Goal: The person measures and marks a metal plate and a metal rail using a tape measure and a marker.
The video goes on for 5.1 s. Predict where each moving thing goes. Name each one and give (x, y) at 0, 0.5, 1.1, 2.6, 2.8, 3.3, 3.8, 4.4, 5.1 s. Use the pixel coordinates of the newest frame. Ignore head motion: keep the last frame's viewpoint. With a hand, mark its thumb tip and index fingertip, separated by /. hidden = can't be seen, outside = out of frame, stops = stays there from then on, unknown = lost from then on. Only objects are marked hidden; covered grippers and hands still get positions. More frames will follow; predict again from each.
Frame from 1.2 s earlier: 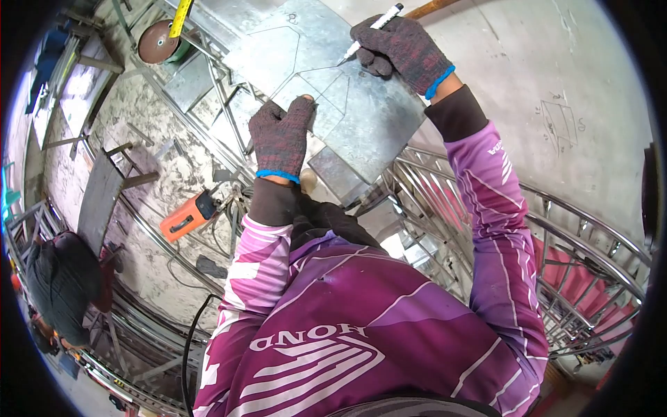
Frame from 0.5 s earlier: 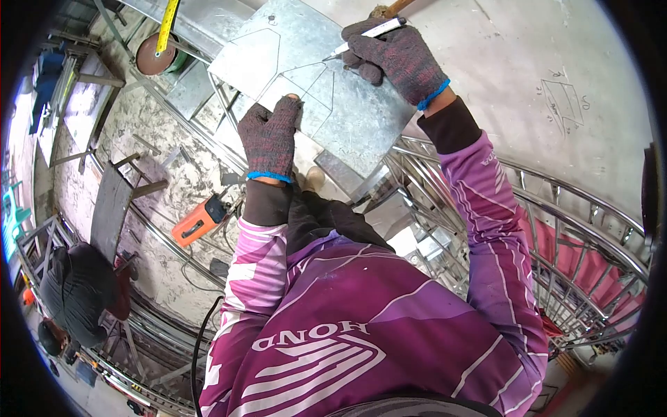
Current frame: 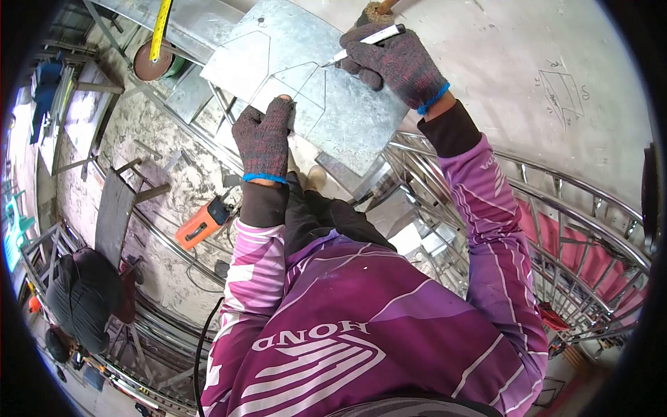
white marker with black ends: (364, 45) (379, 53) (375, 68) (374, 102) (373, 116) (381, 121) (357, 130) (349, 129) (389, 88)
left hand: (282, 98)/(275, 124) (283, 97)/(276, 126) (283, 94)/(277, 120) (285, 93)/(283, 105) (288, 91)/(283, 109) (287, 90)/(278, 119) (284, 94)/(276, 124) stops
right hand: (348, 45)/(343, 43) (363, 62)/(355, 54) (358, 75)/(353, 61) (357, 105)/(353, 88) (357, 121)/(354, 103) (362, 130)/(359, 115) (341, 142)/(335, 125) (338, 140)/(331, 124) (374, 101)/(366, 87)

